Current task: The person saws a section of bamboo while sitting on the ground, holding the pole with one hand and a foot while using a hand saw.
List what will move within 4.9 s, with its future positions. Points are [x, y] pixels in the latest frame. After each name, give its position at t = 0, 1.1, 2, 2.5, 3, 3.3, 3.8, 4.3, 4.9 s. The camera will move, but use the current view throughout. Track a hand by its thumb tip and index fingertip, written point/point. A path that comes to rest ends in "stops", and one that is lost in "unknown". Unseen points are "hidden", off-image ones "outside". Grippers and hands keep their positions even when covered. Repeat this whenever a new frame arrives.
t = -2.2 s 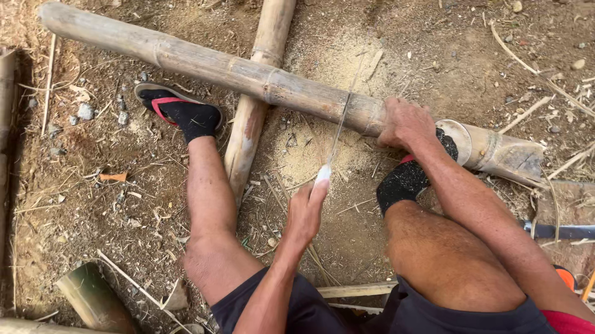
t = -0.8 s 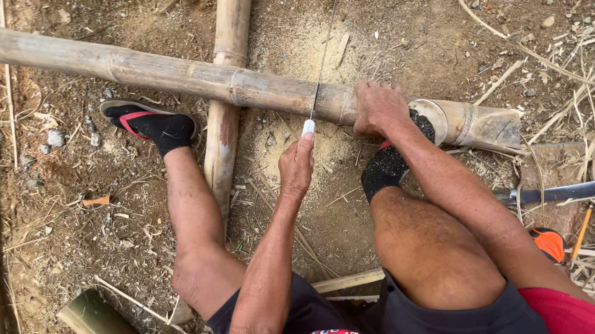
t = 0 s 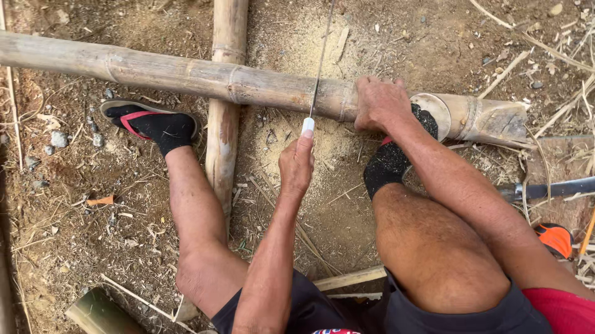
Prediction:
hand saw with white handle: [315, 95] [294, 203] [294, 122] [288, 128] [296, 111] [305, 113] [307, 114] [305, 118] [285, 228]
long dry bamboo pole with a jagged end: [249, 85] [248, 88] [220, 115] [211, 115] [215, 102] [226, 101] [234, 95] [238, 92] [241, 89]
left hand: [304, 136]/[307, 159] [284, 254]/[292, 260] [291, 188]/[306, 186] [293, 191]/[303, 185] [297, 176]/[307, 176] [300, 174]/[311, 181] [295, 168]/[304, 173] [292, 171]/[304, 183] [268, 281]/[270, 265]
right hand: [357, 131]/[359, 98] [357, 128]/[357, 94] [404, 78]/[394, 17] [351, 134]/[360, 80] [349, 124]/[352, 82] [354, 127]/[354, 88] [349, 132]/[351, 83] [353, 129]/[353, 85] [356, 127]/[353, 90]

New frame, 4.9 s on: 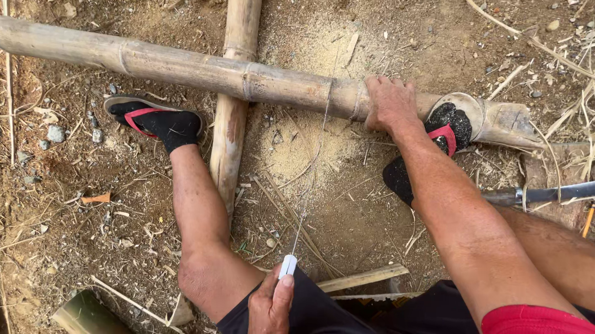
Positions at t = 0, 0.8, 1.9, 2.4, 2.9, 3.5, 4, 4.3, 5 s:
hand saw with white handle: [301, 223] [299, 214] [327, 99] [307, 189] [316, 154] [325, 103] [316, 142] [321, 116] [329, 83]
long dry bamboo pole with a jagged end: [262, 83] [259, 75] [262, 74] [261, 82] [259, 77] [260, 81] [258, 78] [259, 74] [260, 54]
left hand: [285, 275]/[285, 260] [288, 269]/[288, 255] [318, 134]/[322, 141] [294, 237]/[297, 230] [304, 202]/[307, 204] [312, 140]/[322, 158] [307, 185]/[314, 201] [307, 156]/[317, 167] [316, 130]/[327, 143]
right hand: [370, 125]/[368, 88] [367, 123]/[368, 82] [371, 120]/[369, 79] [364, 123]/[369, 80] [363, 126]/[365, 80] [365, 127]/[367, 82] [368, 121]/[367, 76] [364, 122]/[367, 74] [388, 102]/[384, 72]

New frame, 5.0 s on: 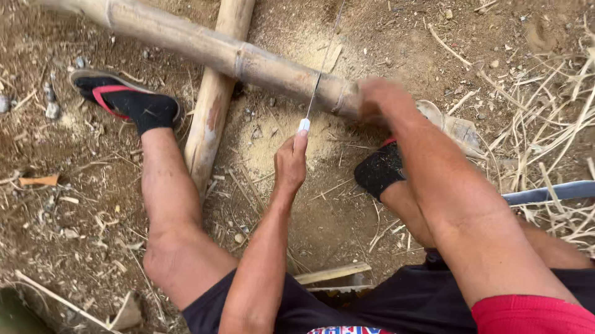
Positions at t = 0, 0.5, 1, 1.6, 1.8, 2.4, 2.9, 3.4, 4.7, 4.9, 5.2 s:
hand saw with white handle: [312, 97] [304, 109] [309, 108] [307, 113] [310, 116] [293, 195] [309, 120] [288, 202] [295, 186] [285, 220] [309, 120]
long dry bamboo pole with a jagged end: [253, 65] [239, 89] [252, 78] [251, 80] [255, 91] stops
left hand: [298, 137]/[306, 152] [299, 131]/[303, 158] [302, 141]/[299, 149] [299, 148]/[305, 164] [300, 151]/[308, 164] [283, 253]/[279, 239] [297, 164]/[301, 176] [278, 255]/[276, 245] [283, 241]/[285, 239] [274, 275]/[275, 260] [298, 159]/[302, 162]
right hand: [361, 120]/[358, 96] [392, 107]/[397, 58] [339, 128]/[343, 97] [343, 134]/[341, 99] [335, 140]/[341, 104] stops

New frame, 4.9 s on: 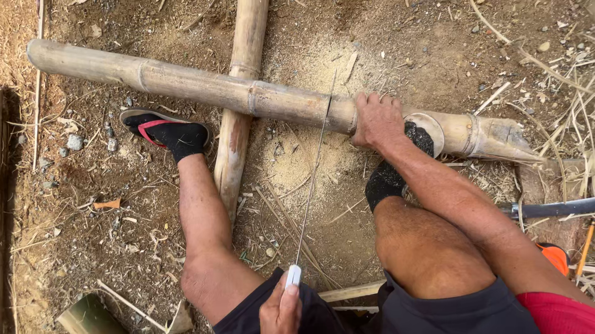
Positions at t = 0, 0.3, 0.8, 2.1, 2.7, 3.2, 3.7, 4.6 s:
hand saw with white handle: [303, 230] [322, 131] [310, 200] [302, 234] [323, 126] [317, 159] [327, 120] [326, 115]
left hand: [291, 286]/[294, 269] [310, 173]/[318, 171] [296, 250]/[296, 236] [286, 285]/[295, 276] [314, 163]/[311, 150] [305, 200]/[308, 201] [317, 148]/[320, 171] [316, 142]/[321, 166]

